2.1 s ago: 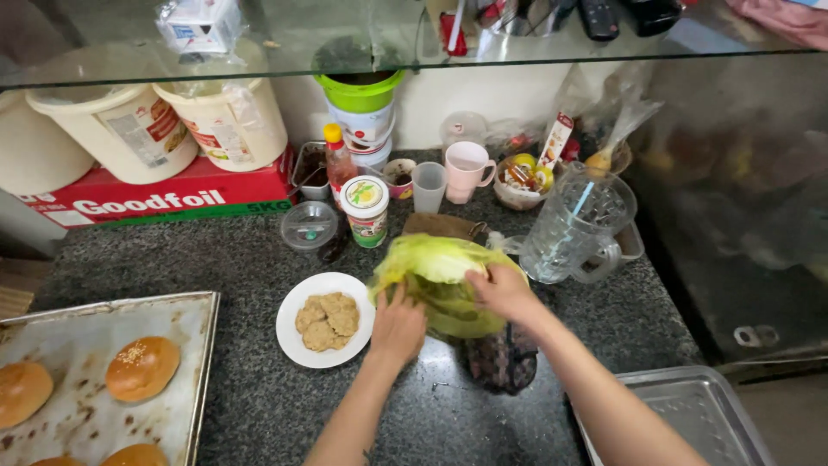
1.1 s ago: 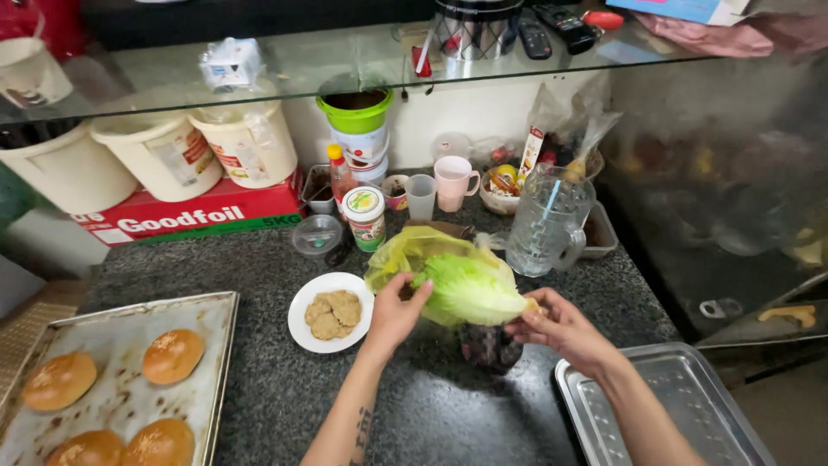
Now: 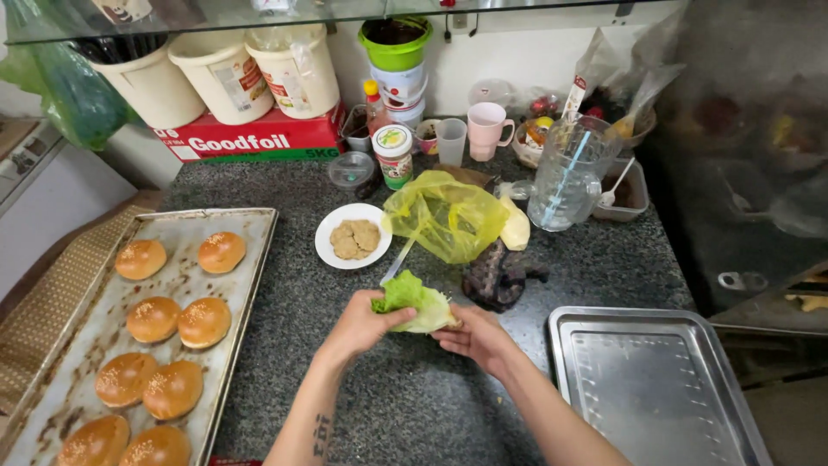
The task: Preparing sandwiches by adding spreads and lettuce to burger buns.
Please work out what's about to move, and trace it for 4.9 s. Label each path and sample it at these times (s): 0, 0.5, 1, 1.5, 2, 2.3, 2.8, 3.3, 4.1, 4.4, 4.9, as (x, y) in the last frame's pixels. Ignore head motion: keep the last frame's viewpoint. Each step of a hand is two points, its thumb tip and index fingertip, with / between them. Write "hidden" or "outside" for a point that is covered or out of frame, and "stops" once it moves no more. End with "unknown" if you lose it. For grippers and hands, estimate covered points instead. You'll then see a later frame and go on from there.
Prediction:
head of lettuce: (419, 306) (428, 237) (442, 231) (450, 236) stops
large bright green lettuce leaf: (399, 295) (402, 290) (372, 297) (418, 332) (425, 341) (409, 327) (404, 326) (406, 327) (402, 330) (403, 330) (414, 342)
long serrated knife: (399, 260) (399, 260) (399, 260) (399, 260) (384, 273) (349, 304) (364, 371) (379, 370) (372, 391) (365, 405) (327, 356)
left hand: (411, 317)/(405, 312) (391, 320)/(403, 299) (375, 306)/(371, 317) (426, 350)/(414, 321) (374, 317)/(366, 297) (336, 353)/(331, 352) (366, 423)/(356, 424) (377, 431)/(367, 436) outside outside (335, 410)/(325, 408)
right hand: (456, 303)/(459, 311) (443, 263)/(439, 266) (461, 257)/(470, 255) (432, 320)/(440, 309) (439, 328)/(436, 322) (430, 307)/(433, 287) (410, 348)/(407, 323) (402, 348)/(407, 323) (398, 345)/(406, 322) (396, 348)/(404, 323) (416, 337)/(415, 300)

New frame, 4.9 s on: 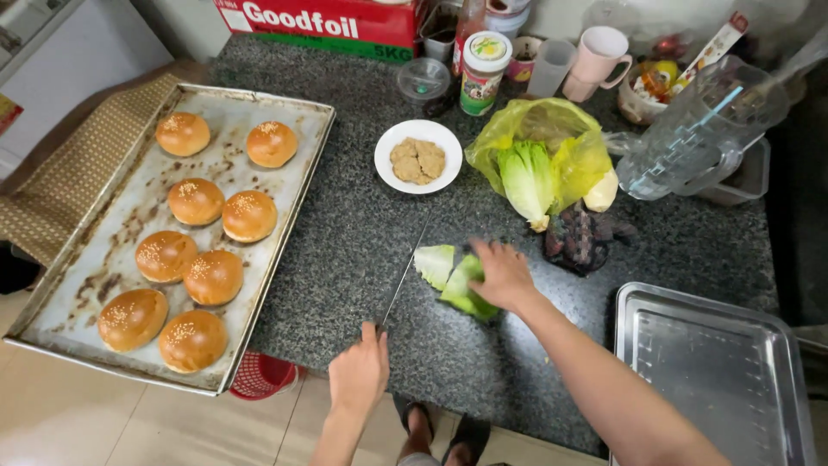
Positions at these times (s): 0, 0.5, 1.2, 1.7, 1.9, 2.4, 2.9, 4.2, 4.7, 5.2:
large bright green lettuce leaf: (468, 287) (502, 265) (513, 295) (514, 288) (509, 280) (451, 177) (483, 286) (470, 354) stops
long serrated knife: (399, 287) (427, 277) stops
left hand: (380, 338)/(368, 333) (435, 303)/(409, 280) (499, 282)/(484, 271) (508, 278)/(508, 266) (500, 270)/(493, 269) (432, 140)/(446, 160) (486, 256)/(479, 269) (479, 340)/(459, 308) outside outside
right hand: (473, 283)/(477, 245) (523, 272)/(516, 265) (530, 285)/(528, 287) (523, 282)/(531, 267) (515, 274)/(513, 275) (552, 260)/(542, 266) (566, 270)/(553, 268) (535, 314)/(520, 313) outside outside

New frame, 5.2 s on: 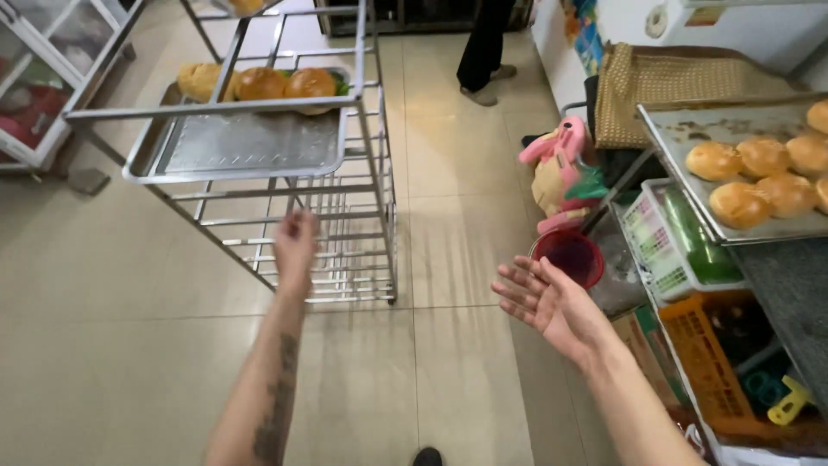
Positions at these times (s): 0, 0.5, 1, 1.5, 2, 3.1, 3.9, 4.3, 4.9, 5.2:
steel serving tray: (241, 136) (243, 139) (289, 298) outside outside outside outside stops
sesame burger bun: (260, 85) (257, 91) (307, 276) outside outside outside outside outside outside outside
sesame bun with lettuce: (312, 88) (313, 95) (385, 271) outside outside outside outside stops
triangular sesame bread: (204, 82) (195, 82) (226, 269) outside outside outside outside stops
small dark green lettuce leaf: hidden hidden (339, 230) outside outside outside outside outside outside outside
left hand: (314, 213)/(306, 211) (268, 180)/(265, 184) (323, 399)/(320, 375) outside outside outside outside outside outside outside
right hand: (545, 258)/(519, 260) (532, 276)/(510, 278) (520, 388)/(489, 373) outside outside outside outside outside outside outside

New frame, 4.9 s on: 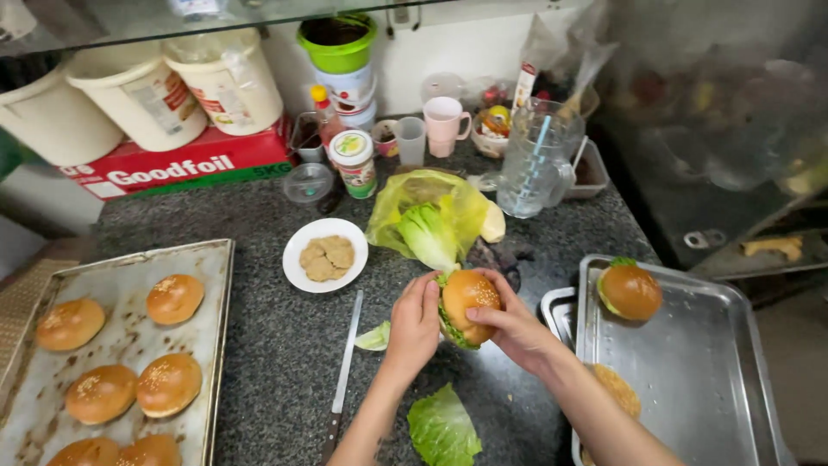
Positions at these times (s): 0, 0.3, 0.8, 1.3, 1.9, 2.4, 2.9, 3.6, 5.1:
large bright green lettuce leaf: (444, 428) (444, 428) (444, 428) (444, 428) (444, 428) (444, 428) (444, 428) (495, 385) (547, 344)
sesame burger bun: (470, 306) (475, 287) (494, 280) (503, 276) (501, 306) (498, 304) (511, 305) (563, 332) (595, 346)
small dark green lettuce leaf: (448, 320) (448, 300) (468, 294) (476, 286) (462, 300) (382, 271) (384, 333) stops
left hand: (433, 283)/(446, 272) (432, 269)/(444, 259) (455, 271)/(455, 270) (486, 312)/(476, 299) (437, 281)/(437, 283) (382, 280)/(382, 281) (381, 348)/(375, 344) (480, 346)/(477, 334) (522, 326)/(505, 286)
right hand: (465, 315)/(473, 271) (479, 294)/(478, 256) (506, 283)/(499, 260) (516, 285)/(503, 271) (520, 310)/(504, 280) (511, 305)/(503, 278) (528, 312)/(521, 284) (577, 348)/(556, 307) (598, 365)/(577, 307)

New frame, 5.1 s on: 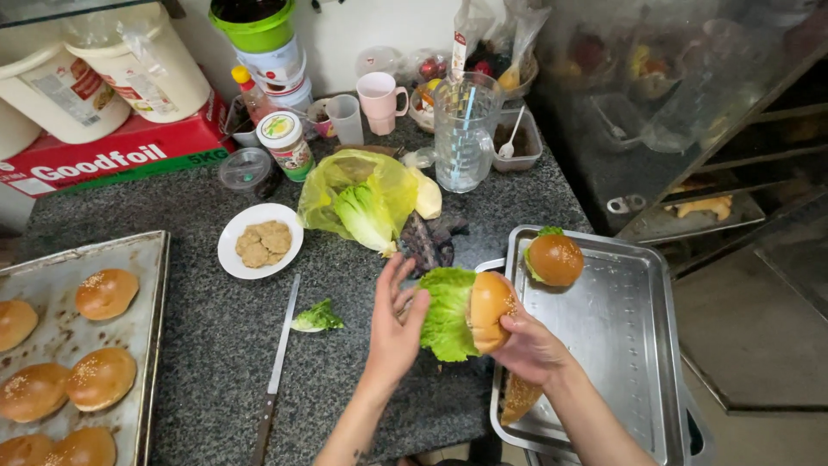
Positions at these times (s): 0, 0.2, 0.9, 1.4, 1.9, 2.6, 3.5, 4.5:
large bright green lettuce leaf: (448, 313) (445, 318) (498, 309) (654, 318) (626, 278) (627, 401) (617, 405) (617, 405)
sesame burger bun: (490, 312) (480, 315) (531, 316) (689, 337) (652, 291) (658, 415) (653, 421) (653, 421)
left hand: (427, 297)/(412, 259) (422, 292)/(433, 277) (440, 280)/(441, 265) (482, 292)/(489, 286) (508, 300)/(511, 294) (516, 301)/(518, 295) (437, 294)/(438, 284) (361, 203)/(351, 189)
right hand: (501, 330)/(493, 276) (487, 333)/(485, 275) (556, 316)/(559, 280) (717, 337)/(701, 319) (669, 283)/(674, 279) (671, 408)/(674, 368) (602, 309)/(609, 282) (390, 265)/(398, 248)

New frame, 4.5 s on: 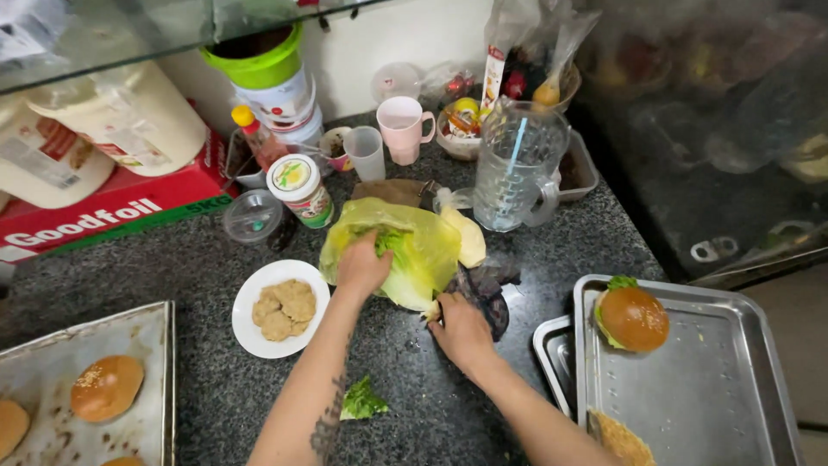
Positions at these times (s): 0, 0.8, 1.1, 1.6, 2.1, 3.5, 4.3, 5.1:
long serrated knife: (317, 440) (317, 440) (317, 440) (317, 440) (307, 444) (423, 461) outside (335, 436)
pale green lettuce leaf: (388, 243) (423, 326) (401, 345) (439, 365) (429, 409) (416, 417) (423, 421) (447, 411)
left hand: (391, 252)/(377, 234) (415, 354)/(428, 317) (393, 369)/(398, 344) (394, 431)/(383, 400) outside outside outside outside
right hand: (432, 326)/(438, 303) (438, 311)/(438, 306) (428, 316)/(439, 297) (458, 363)/(448, 350) (444, 392)/(430, 360) (428, 437)/(426, 402) (424, 438)/(424, 405) (457, 407)/(453, 372)

